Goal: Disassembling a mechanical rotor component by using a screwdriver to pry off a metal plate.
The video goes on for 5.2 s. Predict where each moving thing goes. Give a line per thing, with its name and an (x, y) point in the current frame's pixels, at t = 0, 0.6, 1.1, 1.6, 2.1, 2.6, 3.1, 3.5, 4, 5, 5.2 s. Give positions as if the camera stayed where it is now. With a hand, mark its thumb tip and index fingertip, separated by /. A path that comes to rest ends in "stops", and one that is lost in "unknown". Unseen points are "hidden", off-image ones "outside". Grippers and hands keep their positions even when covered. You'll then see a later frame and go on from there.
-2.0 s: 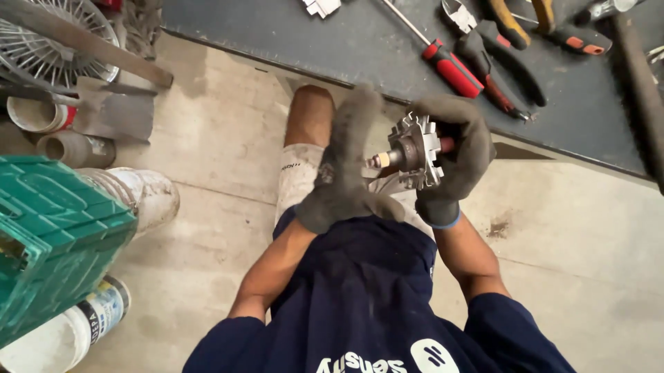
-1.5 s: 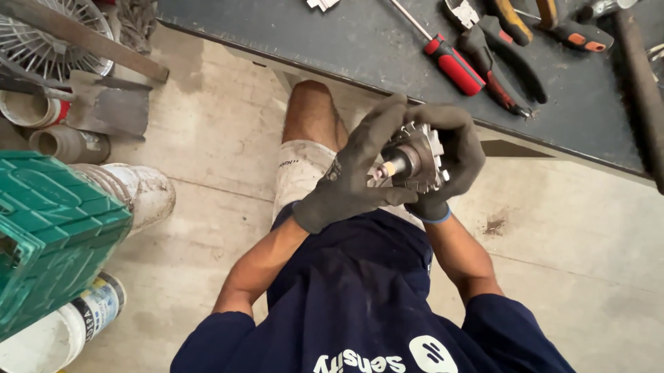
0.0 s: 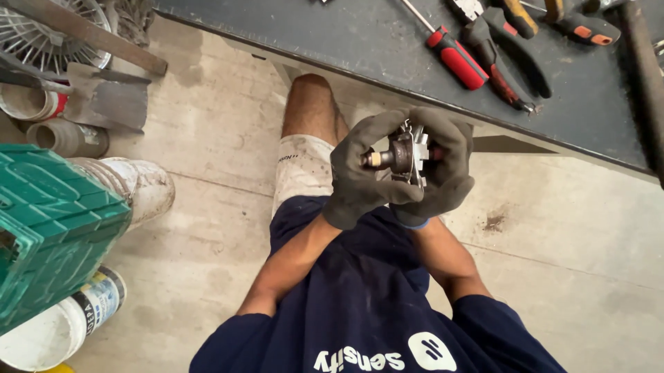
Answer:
metal rotor component with square plates: (408, 156) (407, 149) (401, 167) (400, 169) (382, 157) (365, 156) (365, 155) (366, 153) (365, 146) (380, 154) (385, 152)
left hand: (413, 198)/(398, 116) (412, 203)/(391, 106) (416, 202)/(399, 123) (416, 208)/(396, 127) (399, 195)/(377, 118) (363, 201)/(369, 123) (335, 169)/(372, 138) (344, 150)/(384, 150) (357, 164)/(377, 129) (384, 173)/(367, 114) (396, 172)/(380, 112)
right hand: (466, 186)/(417, 118) (462, 123)/(420, 109) (420, 147)/(423, 128) (427, 139)/(418, 124) (441, 146)/(409, 120) (405, 169)/(409, 130) (411, 151)/(407, 110) (406, 154)/(403, 116) (404, 153)/(404, 128) (391, 177)/(404, 170) (393, 171)/(402, 167)

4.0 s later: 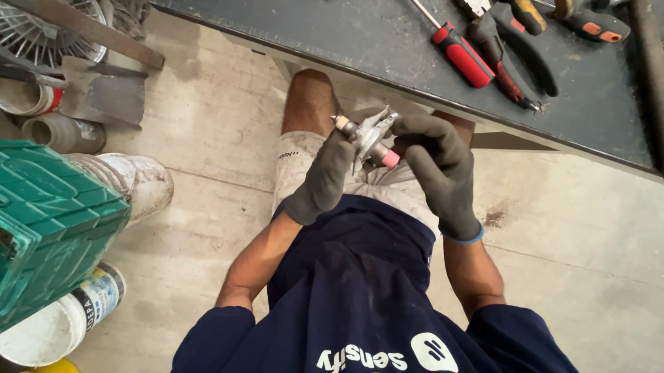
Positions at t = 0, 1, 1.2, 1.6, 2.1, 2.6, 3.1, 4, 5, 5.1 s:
metal rotor component with square plates: (367, 141) (383, 150) (388, 148) (403, 151) (384, 163) (387, 172) (383, 156) (400, 149) (384, 151) (359, 149)
left hand: (359, 160)/(380, 124) (387, 169)/(370, 108) (400, 168)/(383, 107) (377, 153)/(376, 87) (400, 181)/(413, 133) (390, 222)/(407, 138) (393, 214)/(393, 113) (424, 204)/(389, 101) (403, 178)/(372, 103) (383, 180)/(347, 105)
right hand: (408, 149)/(407, 123) (393, 173)/(407, 166) (395, 167)/(404, 162) (414, 155)/(406, 175) (392, 175)/(393, 152) (376, 176)/(375, 166) (375, 182)/(377, 123) (387, 171)/(407, 131) (390, 161)/(404, 132) (398, 149)/(401, 128)

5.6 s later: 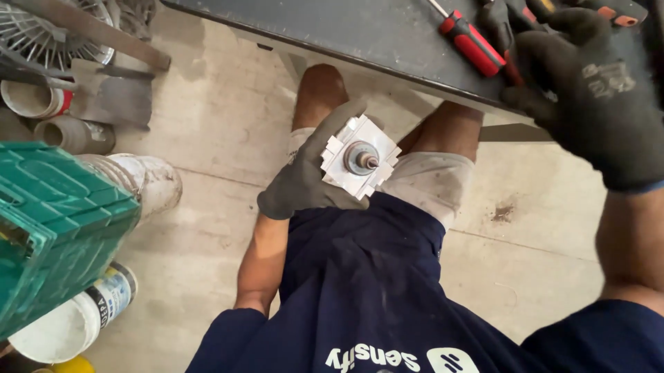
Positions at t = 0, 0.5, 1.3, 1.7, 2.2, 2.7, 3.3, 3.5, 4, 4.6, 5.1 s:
metal rotor component with square plates: (360, 157) (352, 151) (350, 151) (353, 154) (364, 144) (354, 148) (349, 151) (349, 153) (346, 144) (350, 153) (346, 151)
black and red pliers: (503, 23) (590, 50) (409, 192) (408, 190) (408, 185) (388, 197) (393, 196) (393, 198) (396, 183) (392, 198) (398, 188)
left hand: (364, 211)/(359, 105) (314, 140)/(354, 120) (335, 154)/(326, 120) (332, 153)/(336, 128) (342, 118)/(367, 101) (368, 138)/(357, 140) (364, 143)/(357, 130) (363, 150)/(355, 129) (369, 153)/(357, 117) (387, 179)/(371, 125) (378, 178)/(367, 113)
right hand: (498, 94)/(518, 52) (580, 92)/(566, 66) (423, 218)/(404, 196) (418, 217)/(406, 207) (396, 208)/(399, 213) (375, 221)/(386, 217) (388, 217)/(387, 216) (390, 216)/(389, 217) (393, 204)/(395, 202) (383, 218)/(388, 221) (392, 209)/(392, 209)

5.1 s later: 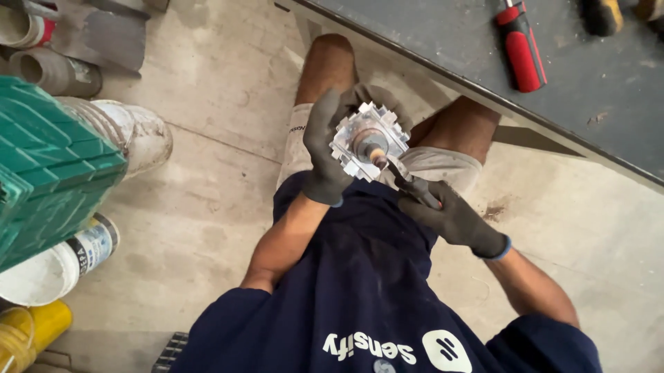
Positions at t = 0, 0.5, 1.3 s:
metal rotor component with square plates: (369, 143) (387, 124) (359, 120)
black and red pliers: (411, 184) (412, 181) (415, 199)
left hand: (401, 178)/(399, 103) (379, 135)/(380, 83) (336, 107)/(359, 89)
right hand: (402, 205)/(401, 205) (404, 203)/(402, 215) (405, 219)/(399, 200)

